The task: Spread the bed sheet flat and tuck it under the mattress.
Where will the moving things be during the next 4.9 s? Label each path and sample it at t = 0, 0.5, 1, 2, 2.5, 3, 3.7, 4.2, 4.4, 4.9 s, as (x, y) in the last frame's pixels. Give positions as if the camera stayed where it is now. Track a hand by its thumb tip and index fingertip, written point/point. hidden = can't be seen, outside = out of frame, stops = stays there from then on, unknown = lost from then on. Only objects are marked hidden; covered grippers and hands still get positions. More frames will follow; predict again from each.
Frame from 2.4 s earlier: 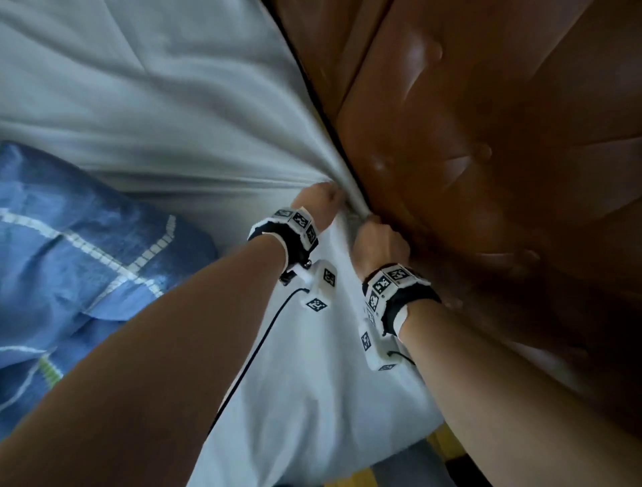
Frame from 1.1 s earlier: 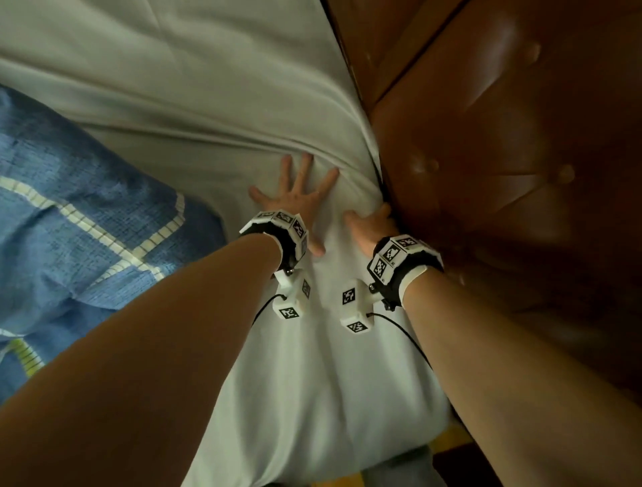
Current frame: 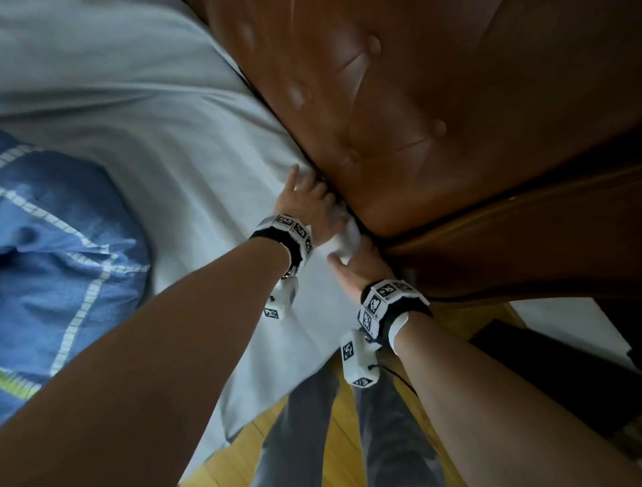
light gray bed sheet: (191, 171) (187, 176) (212, 227) outside stops
left hand: (348, 217)/(340, 194) (329, 242)/(331, 216) (359, 294)/(361, 250) (332, 371)/(295, 315) unknown
right hand: (331, 251)/(360, 238) (381, 302)/(392, 288) (422, 311)/(422, 307) (370, 350)/(369, 359) outside unknown

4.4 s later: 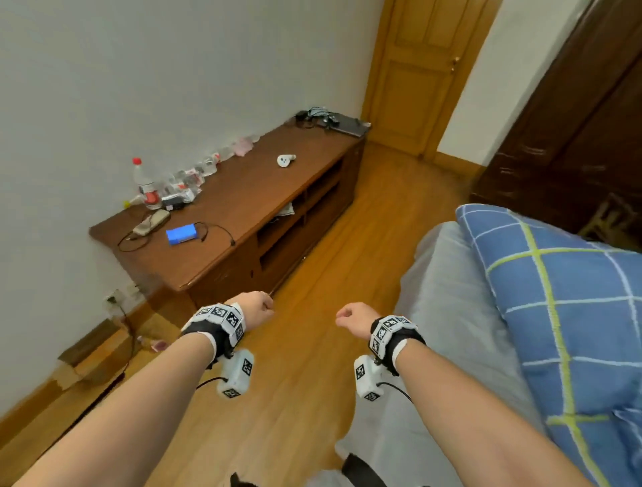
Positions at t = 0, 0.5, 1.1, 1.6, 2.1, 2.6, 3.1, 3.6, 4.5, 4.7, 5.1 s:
light gray bed sheet: (456, 311) (456, 311) (456, 311) (456, 311) (456, 311) (418, 324) (429, 299) outside stops
left hand: (274, 312)/(273, 305) (343, 190)/(343, 191) (420, 145)/(421, 147) (471, 166)/(473, 170) (455, 203)/(458, 209) (445, 220)/(442, 224) (460, 198)/(456, 199) (469, 184)/(468, 188) (585, 131)/(583, 133) (618, 144)/(618, 147) outside
right hand: (335, 323)/(336, 320) (373, 234)/(375, 237) (448, 172)/(448, 179) (468, 189)/(474, 200) (451, 206)/(452, 219) (440, 218)/(448, 223) (445, 205)/(452, 212) (458, 185)/(459, 193) (566, 147)/(566, 154) (594, 162)/(595, 171) outside

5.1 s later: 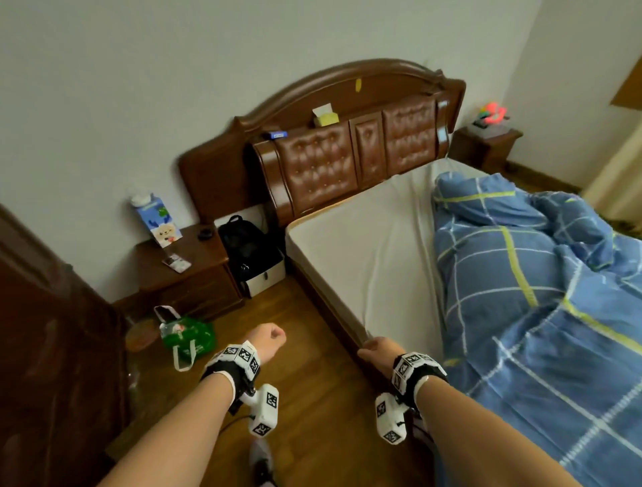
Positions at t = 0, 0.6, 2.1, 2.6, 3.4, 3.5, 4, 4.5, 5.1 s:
light gray bed sheet: (381, 256) (381, 256) (362, 249) (367, 253) (387, 260) (388, 255) (381, 253) stops
left hand: (284, 337)/(284, 338) (279, 209)/(277, 210) (257, 221)/(252, 227) (269, 225)/(271, 227) (318, 212)/(314, 214) (316, 211)/(314, 214) (312, 208)/(316, 207) (316, 208)/(319, 209) (320, 211)/(316, 215)
right hand: (356, 355)/(360, 353) (318, 227)/(327, 236) (285, 235)/(287, 235) (291, 229)/(292, 236) (339, 227)/(337, 231) (338, 226)/(336, 226) (330, 215)/(328, 220) (333, 218)/(337, 222) (334, 212)/(334, 216)

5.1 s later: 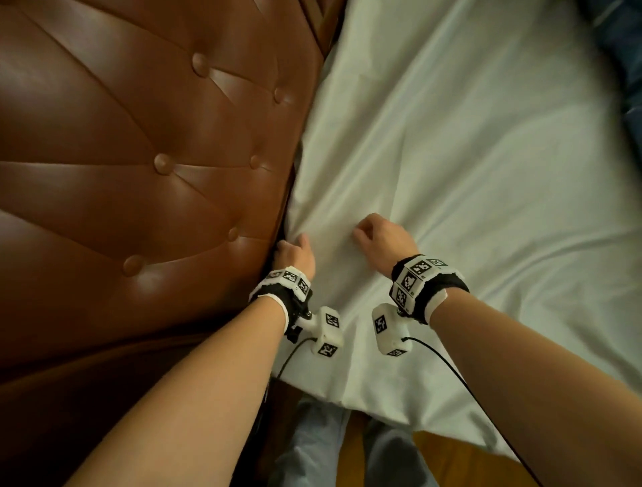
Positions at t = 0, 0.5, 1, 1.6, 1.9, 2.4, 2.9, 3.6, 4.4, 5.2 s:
light gray bed sheet: (461, 201) (453, 189) (444, 187) (439, 197) (447, 186) (470, 112) (476, 81) (463, 76) (475, 65) (468, 72)
left hand: (301, 239)/(287, 244) (282, 289)/(280, 293) (261, 343)/(262, 363) (264, 368)/(276, 377) (247, 375)/(250, 379) (299, 267)/(305, 276) (369, 123)/(333, 104) (330, 107)/(325, 80) (340, 97)/(328, 111) (348, 144)/(318, 133)
right hand: (356, 230)/(359, 231) (297, 239)/(330, 258) (290, 242)/(303, 255) (275, 283)/(276, 289) (272, 274)/(273, 269) (317, 200)/(320, 174) (398, 116)/(399, 96) (362, 71)/(383, 76) (348, 82)/(341, 48) (341, 90)/(326, 76)

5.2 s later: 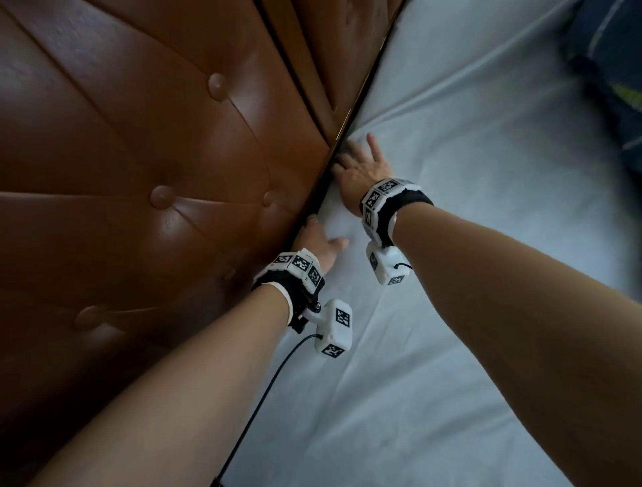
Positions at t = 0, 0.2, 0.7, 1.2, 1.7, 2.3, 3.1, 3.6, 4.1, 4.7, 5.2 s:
light gray bed sheet: (481, 161) (500, 158) (497, 286) (497, 286) (497, 286) (497, 286) (413, 326) (385, 333) (384, 321) (386, 331) outside
left hand: (345, 240)/(315, 220) (342, 236)/(317, 211) outside unknown
right hand: (344, 185)/(331, 165) (382, 198)/(350, 162) unknown

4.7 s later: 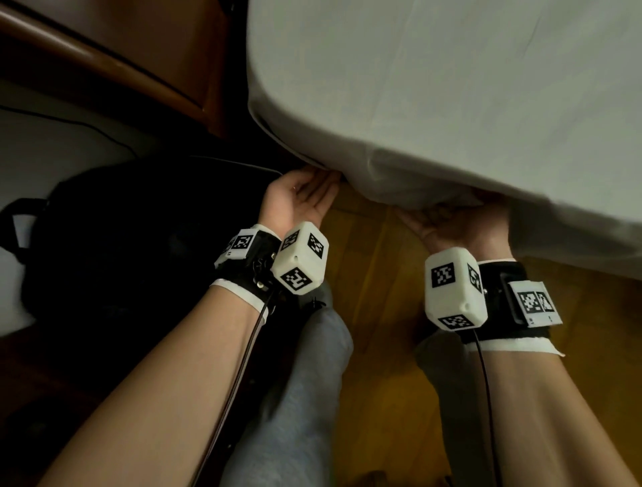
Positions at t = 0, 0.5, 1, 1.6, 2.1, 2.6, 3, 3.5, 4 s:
light gray bed sheet: (461, 100) hidden hidden hidden hidden hidden hidden hidden outside
left hand: (314, 179)/(321, 169) (353, 214)/(355, 218) unknown
right hand: (475, 184)/(438, 181) (530, 225)/(501, 228) unknown

